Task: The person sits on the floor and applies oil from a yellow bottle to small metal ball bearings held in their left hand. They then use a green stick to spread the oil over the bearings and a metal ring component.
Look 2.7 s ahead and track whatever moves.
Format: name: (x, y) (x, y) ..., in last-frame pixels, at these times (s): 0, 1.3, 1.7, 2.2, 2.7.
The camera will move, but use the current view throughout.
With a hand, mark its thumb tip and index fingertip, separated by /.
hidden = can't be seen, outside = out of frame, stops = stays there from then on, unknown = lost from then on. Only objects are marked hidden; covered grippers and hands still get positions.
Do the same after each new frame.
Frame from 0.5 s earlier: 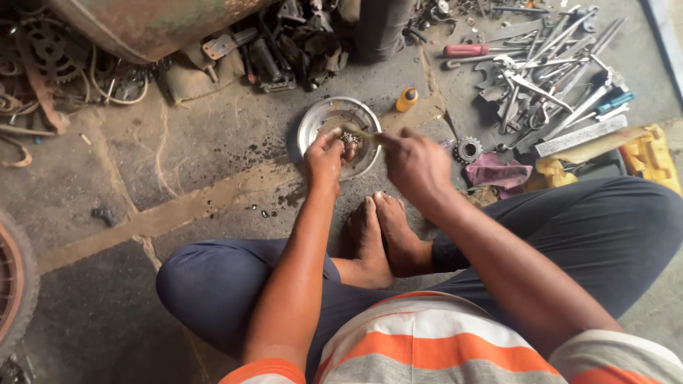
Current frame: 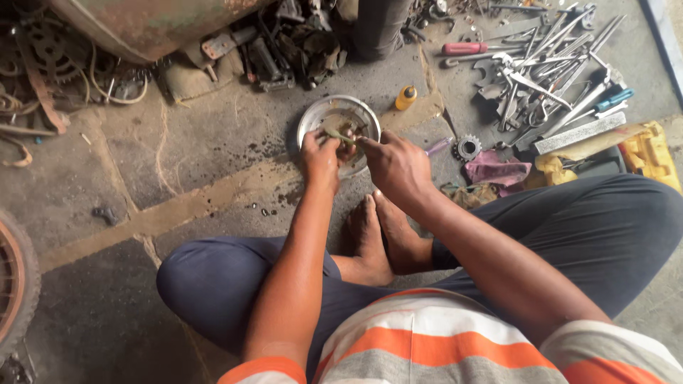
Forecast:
green stick: (343, 137) (349, 142) (352, 148) (362, 136) (357, 141)
left hand: (338, 141)/(330, 132) (345, 146)/(344, 136) (342, 146)/(344, 133) (340, 144)/(342, 135) (346, 144)/(349, 138)
right hand: (375, 152)/(364, 142) (383, 156)/(369, 144) (381, 161)/(366, 147) (392, 157)/(380, 145) (385, 159)/(372, 143)

